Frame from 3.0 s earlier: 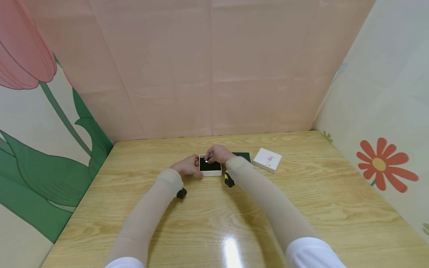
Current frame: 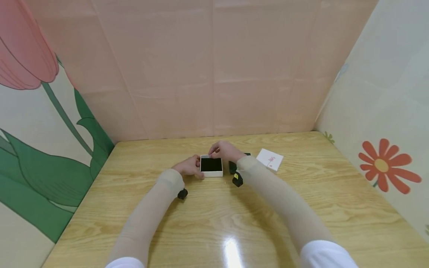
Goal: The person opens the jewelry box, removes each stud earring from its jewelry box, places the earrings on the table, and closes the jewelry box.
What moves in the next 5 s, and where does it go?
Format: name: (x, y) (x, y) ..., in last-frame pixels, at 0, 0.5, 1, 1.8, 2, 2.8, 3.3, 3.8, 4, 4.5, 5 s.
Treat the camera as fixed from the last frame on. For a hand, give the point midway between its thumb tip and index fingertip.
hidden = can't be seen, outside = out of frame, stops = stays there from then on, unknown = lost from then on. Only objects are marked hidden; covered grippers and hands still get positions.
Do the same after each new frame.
white jewelry box base: (211, 166) (211, 166) (211, 166) (211, 166) (211, 166) (211, 166) (211, 166) (211, 166) (210, 164) (209, 156) (215, 150)
small stud earring: (210, 155) (217, 153) (220, 168) (219, 183) (219, 184) (220, 183) (220, 184) (221, 184) (221, 184) hidden hidden
left hand: (211, 169) (211, 169) (210, 169) (211, 169) (211, 169) (211, 169) (211, 169) (211, 169) (211, 168) (208, 159) (213, 153)
right hand: (217, 156) (224, 154) (228, 168) (228, 184) (229, 184) (229, 183) stops

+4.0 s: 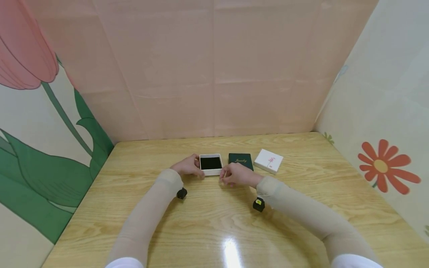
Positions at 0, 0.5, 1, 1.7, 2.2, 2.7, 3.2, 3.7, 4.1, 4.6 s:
white jewelry box base: (210, 165) (209, 157) (215, 150) (215, 152) (214, 151) (213, 152) stops
white box lid with pink print: (269, 160) (269, 160) (269, 160) (269, 160) (269, 160) (266, 160) (267, 160) (260, 144) (241, 134) (219, 140)
left hand: (211, 169) (208, 159) (213, 153) stops
right hand: (229, 181) (230, 180) (230, 181) (249, 155) (277, 154) (276, 161) (277, 160) (270, 145) (250, 134) (228, 140)

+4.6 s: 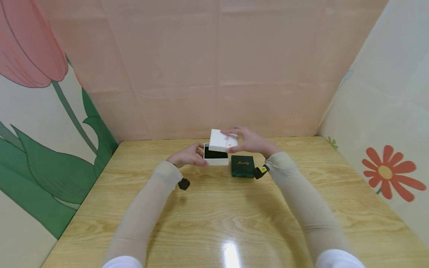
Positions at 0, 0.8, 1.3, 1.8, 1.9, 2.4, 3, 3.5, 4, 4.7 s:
white jewelry box base: (216, 156) (217, 161) (217, 162) (218, 164) (218, 164) (219, 163) (216, 158) (211, 155) (209, 162) (210, 164)
white box lid with pink print: (223, 141) (217, 150) (218, 150) (218, 152) (218, 152) (219, 152) (217, 147) (212, 145) (211, 153) (211, 155)
left hand: (215, 157) (216, 158) (217, 157) (217, 158) (217, 157) (218, 153) (216, 149) (213, 147) (211, 155) (211, 157)
right hand: (231, 142) (225, 151) (226, 151) (226, 153) (226, 153) (228, 153) (225, 150) (221, 148) (220, 155) (219, 157)

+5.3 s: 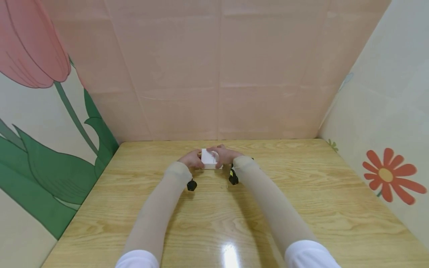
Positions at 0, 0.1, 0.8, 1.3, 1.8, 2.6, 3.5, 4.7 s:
green jewelry box base: (242, 176) (242, 176) (242, 176) (242, 176) (242, 176) (242, 176) (243, 175) (237, 157)
green box lid with gold lettering: (242, 166) (242, 166) (242, 166) (242, 166) (242, 166) (242, 166) (244, 165) (240, 146)
left hand: (213, 160) (213, 160) (213, 159) (211, 154) (226, 146) (243, 167) (246, 169) (239, 151)
right hand: (220, 159) (220, 159) (219, 159) (218, 150) (233, 145) (251, 163) (251, 167) (246, 148)

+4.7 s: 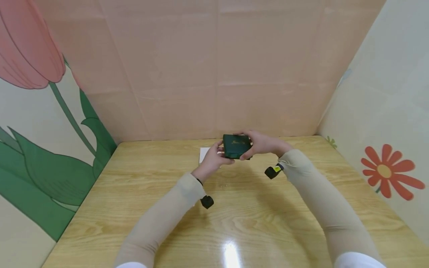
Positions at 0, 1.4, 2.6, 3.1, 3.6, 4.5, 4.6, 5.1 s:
green jewelry box base: (235, 156) (228, 158) (228, 158) (228, 158) (229, 157) (226, 150) stops
green box lid with gold lettering: (237, 144) (229, 148) (229, 148) (229, 147) (229, 143) (255, 132) (256, 134) (253, 152)
left hand: (238, 150) (231, 153) (231, 153) (231, 154) (229, 153) stops
right hand: (245, 146) (237, 149) (231, 151) (231, 150) (233, 144) (258, 129) (259, 132) (257, 151)

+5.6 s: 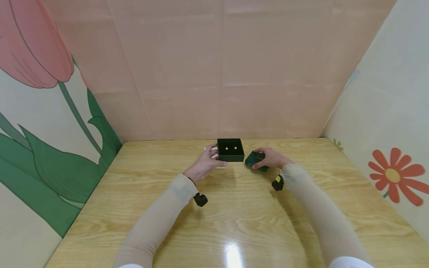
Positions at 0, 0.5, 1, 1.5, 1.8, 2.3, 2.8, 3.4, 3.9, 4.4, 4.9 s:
green jewelry box base: (231, 150) (230, 149) (229, 149) (229, 149) (229, 149) (221, 152) (213, 169) (210, 177) stops
left hand: (231, 153) (230, 152) (230, 152) (230, 152) (230, 152) (222, 155) (213, 169) (211, 177) (211, 176) (210, 177) (208, 181)
right hand: (261, 158) (260, 160) (259, 156) (256, 143) (255, 144) (256, 146) (256, 148) (256, 149) stops

